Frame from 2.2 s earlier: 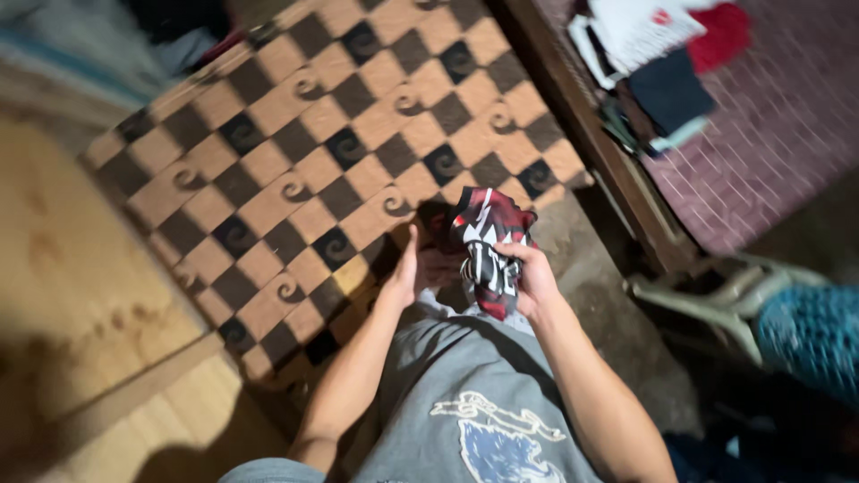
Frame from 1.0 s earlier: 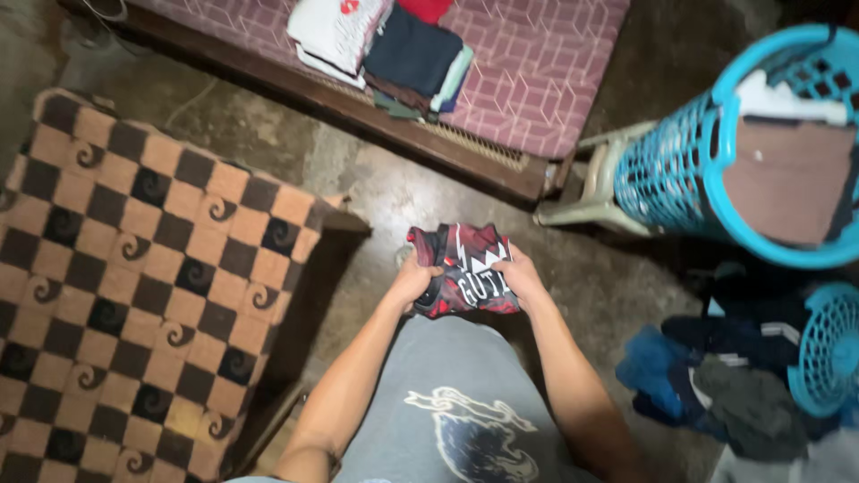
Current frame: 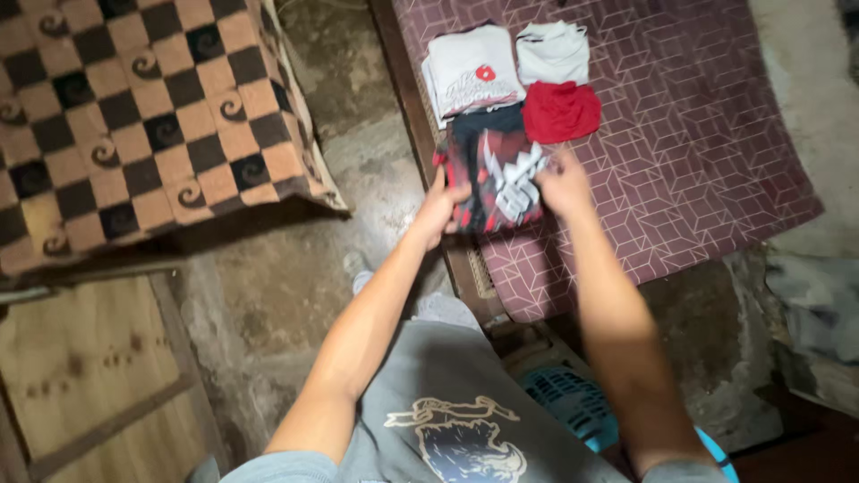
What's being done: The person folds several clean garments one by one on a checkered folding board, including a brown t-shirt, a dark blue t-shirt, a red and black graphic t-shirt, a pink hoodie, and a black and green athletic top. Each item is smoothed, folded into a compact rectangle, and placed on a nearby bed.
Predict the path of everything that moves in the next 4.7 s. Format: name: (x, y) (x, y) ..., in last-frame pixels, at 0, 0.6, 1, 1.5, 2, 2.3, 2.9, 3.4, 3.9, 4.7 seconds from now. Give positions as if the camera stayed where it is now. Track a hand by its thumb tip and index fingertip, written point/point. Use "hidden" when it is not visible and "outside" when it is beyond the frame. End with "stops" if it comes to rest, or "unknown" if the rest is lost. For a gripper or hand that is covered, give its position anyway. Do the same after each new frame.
red and black graphic t-shirt: (494, 178) (444, 164) stops
pinkish-brown t-shirt: outside outside outside outside (583, 341) (603, 348) (472, 347) (297, 333) (252, 277) (165, 226)
left hand: (464, 192)/(440, 171) (434, 294)/(436, 289) (443, 343)/(449, 326) outside/(534, 482) (569, 458)/(568, 447) (592, 424)/(588, 415) (404, 442)/(404, 433) (237, 412)/(214, 393) (140, 319)/(140, 308) outside
right hand: (539, 174)/(556, 151) (501, 309)/(503, 299) (470, 357)/(472, 346) outside (598, 482)/(618, 462) outside/(623, 459) (470, 462)/(428, 431) (215, 405)/(213, 397) (187, 287)/(190, 287) (105, 216)/(108, 207)

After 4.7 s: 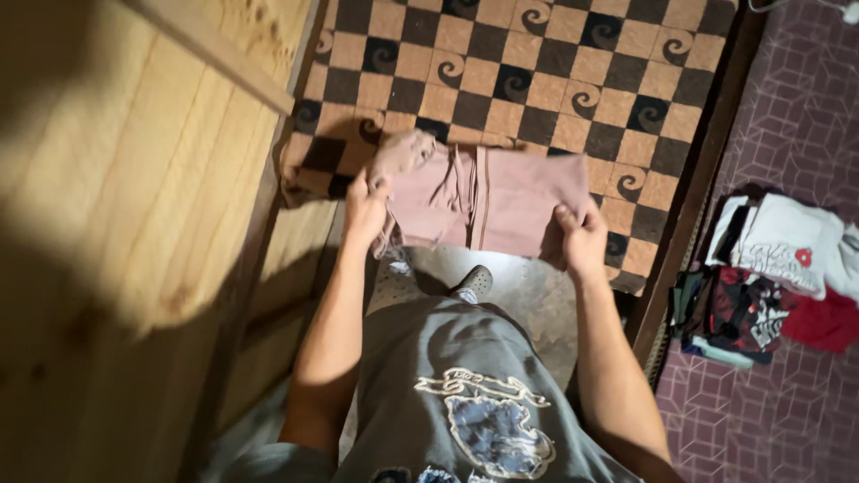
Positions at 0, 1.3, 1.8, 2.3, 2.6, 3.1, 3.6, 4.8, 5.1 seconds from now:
pinkish-brown t-shirt: (483, 199) (522, 179) (514, 163) (517, 146) (543, 101) (546, 77) (533, 84) (535, 140) (528, 142)
left hand: (385, 183)/(379, 165) (406, 168)/(373, 142) (406, 128)/(391, 93) (401, 57)/(394, 51) outside (463, 132)/(452, 99) (404, 120)/(402, 119) (388, 191)/(384, 200) (391, 213)/(382, 220)
right hand: (560, 209)/(562, 199) (680, 230)/(679, 228) (604, 208)/(616, 182) (649, 155)/(647, 155) (695, 66)/(684, 74) (618, 170)/(631, 149) (582, 223)/(586, 201) (646, 261)/(657, 268) (633, 265)/(640, 272)

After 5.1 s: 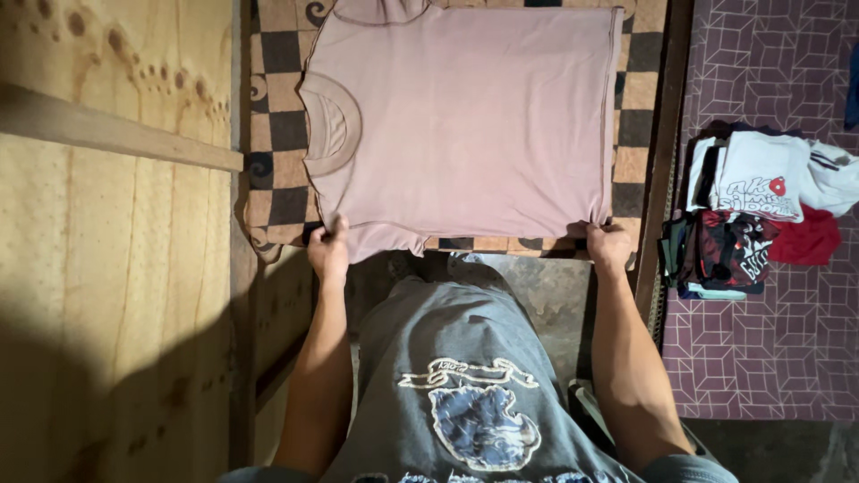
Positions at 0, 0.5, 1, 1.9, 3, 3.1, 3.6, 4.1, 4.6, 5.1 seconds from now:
pinkish-brown t-shirt: (459, 123) (466, 134) (463, 129) (440, 109) (447, 112) (448, 111) (458, 103) (458, 103) (451, 105) (443, 110)
left hand: (341, 224)/(335, 233) (368, 249)/(367, 256) (361, 252)/(361, 253) (281, 219)/(286, 217) (304, 180)/(297, 185) (297, 174)/(291, 180) (404, 153)/(411, 144) (442, 138)/(444, 125) (449, 127)/(443, 127) (442, 199)/(437, 178)
right hand: (593, 223)/(602, 229) (609, 243)/(616, 244) (624, 229)/(621, 224) (619, 191)/(608, 186) (593, 191)/(600, 196) (596, 188)/(603, 192) (595, 160)/(593, 138) (592, 134)/(586, 124) (595, 126)/(586, 119) (555, 197)/(561, 179)

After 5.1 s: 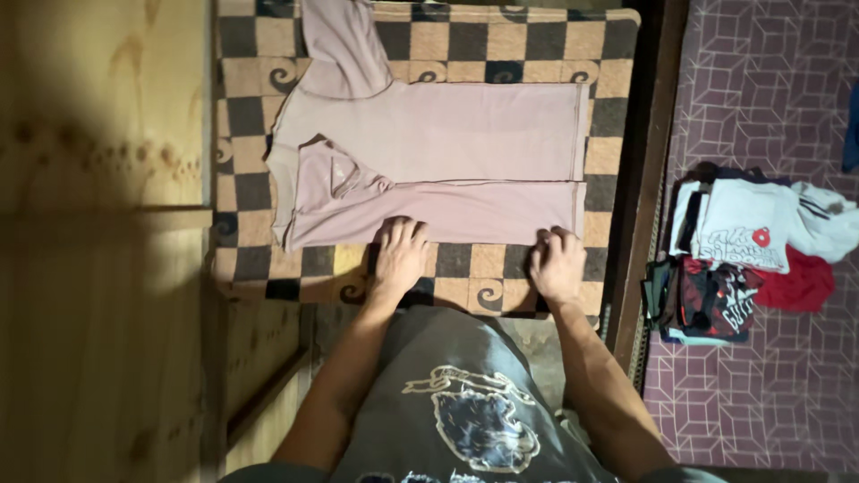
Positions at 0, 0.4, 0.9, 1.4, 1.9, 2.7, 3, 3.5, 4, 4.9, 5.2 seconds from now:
pinkish-brown t-shirt: (429, 161) (436, 145) (439, 162) (451, 155) (447, 155) (440, 157) (455, 169) (451, 162) (451, 165) (449, 155) (442, 161)
left hand: (428, 246)/(424, 225) (336, 265)/(323, 253) (299, 220)/(293, 218) (306, 225)/(296, 226) (301, 210)/(285, 198) (332, 148)/(326, 135) (347, 211)/(351, 197) (329, 246)/(329, 229) (335, 201)/(340, 195) (314, 249)/(296, 238) (324, 227)/(302, 229)
right hand: (538, 246)/(544, 229) (540, 239)/(546, 225) (480, 260)/(487, 233) (450, 249)/(454, 225) (450, 242)/(455, 221) (396, 199)/(420, 167) (407, 176)/(398, 164) (410, 239)/(407, 226) (406, 212)/(404, 196) (535, 266)/(525, 261) (568, 261)/(553, 253)

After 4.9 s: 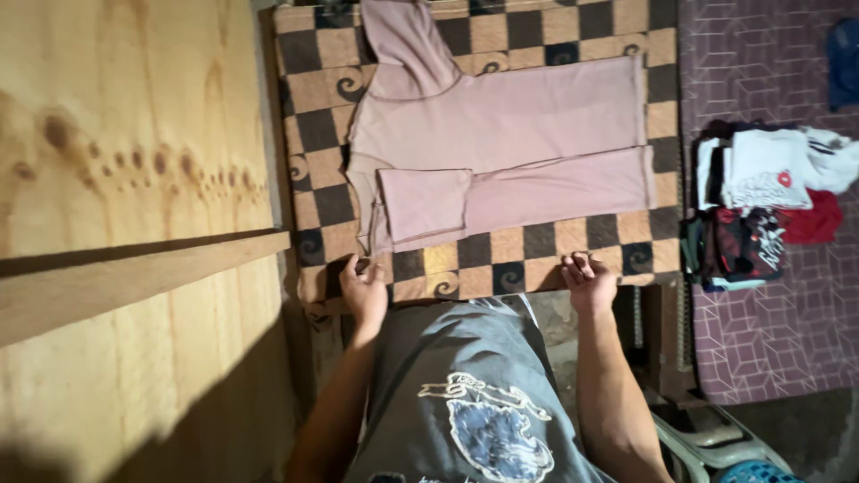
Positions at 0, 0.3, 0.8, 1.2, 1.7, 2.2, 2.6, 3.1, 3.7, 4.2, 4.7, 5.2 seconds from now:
pinkish-brown t-shirt: (494, 154) (487, 161) (476, 151) (477, 203) (487, 217) (485, 219) (480, 236) (480, 233) (514, 235) (515, 240) (512, 246) (513, 237)
left hand: (379, 262)/(357, 253) (380, 239)/(357, 243) (353, 231)/(338, 220) (348, 287)/(334, 278) (463, 172)/(470, 143) (471, 142)/(469, 130) (452, 257)/(455, 240) (456, 242)/(446, 220) (457, 184)/(431, 153) (427, 267)/(418, 267) (372, 212)/(364, 212) (396, 233)/(384, 234)
right hand: (594, 255)/(582, 251) (624, 247)/(607, 240) (623, 207)/(618, 214) (626, 272)/(621, 278) (620, 181)/(626, 149) (636, 144)/(637, 138) (632, 236)/(628, 232) (640, 240)/(634, 231) (546, 262)/(544, 238) (543, 259)/(538, 242) (480, 244)/(475, 232) (462, 235)/(459, 224)

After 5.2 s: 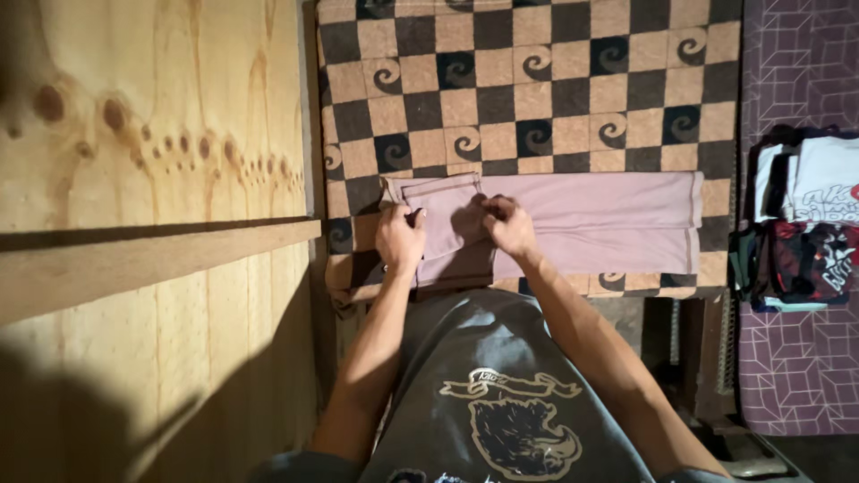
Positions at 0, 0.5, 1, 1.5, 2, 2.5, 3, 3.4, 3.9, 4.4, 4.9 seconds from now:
pinkish-brown t-shirt: (541, 225) (538, 227) (542, 226) (528, 225) (517, 236) (490, 212) (504, 215) (488, 227) (494, 223) (546, 224) (519, 223)
left hand: (421, 211)/(408, 212) (435, 223)/(424, 209) (435, 208)/(414, 180) (413, 256)/(410, 235) (442, 264)/(442, 251) (473, 241)/(468, 217) (443, 275)/(428, 265) (412, 276)/(393, 267) (413, 221)/(392, 224) (470, 226)/(463, 221) (437, 227)/(438, 235)
right hand: (488, 218)/(485, 207) (484, 227)/(482, 214) (500, 225)/(498, 213) (501, 246)/(495, 236) (606, 257)/(605, 246) (626, 211)/(639, 214) (618, 203)/(611, 200) (512, 231)/(523, 215) (574, 230)/(577, 229) (647, 212)/(642, 207) (513, 249)/(521, 209)

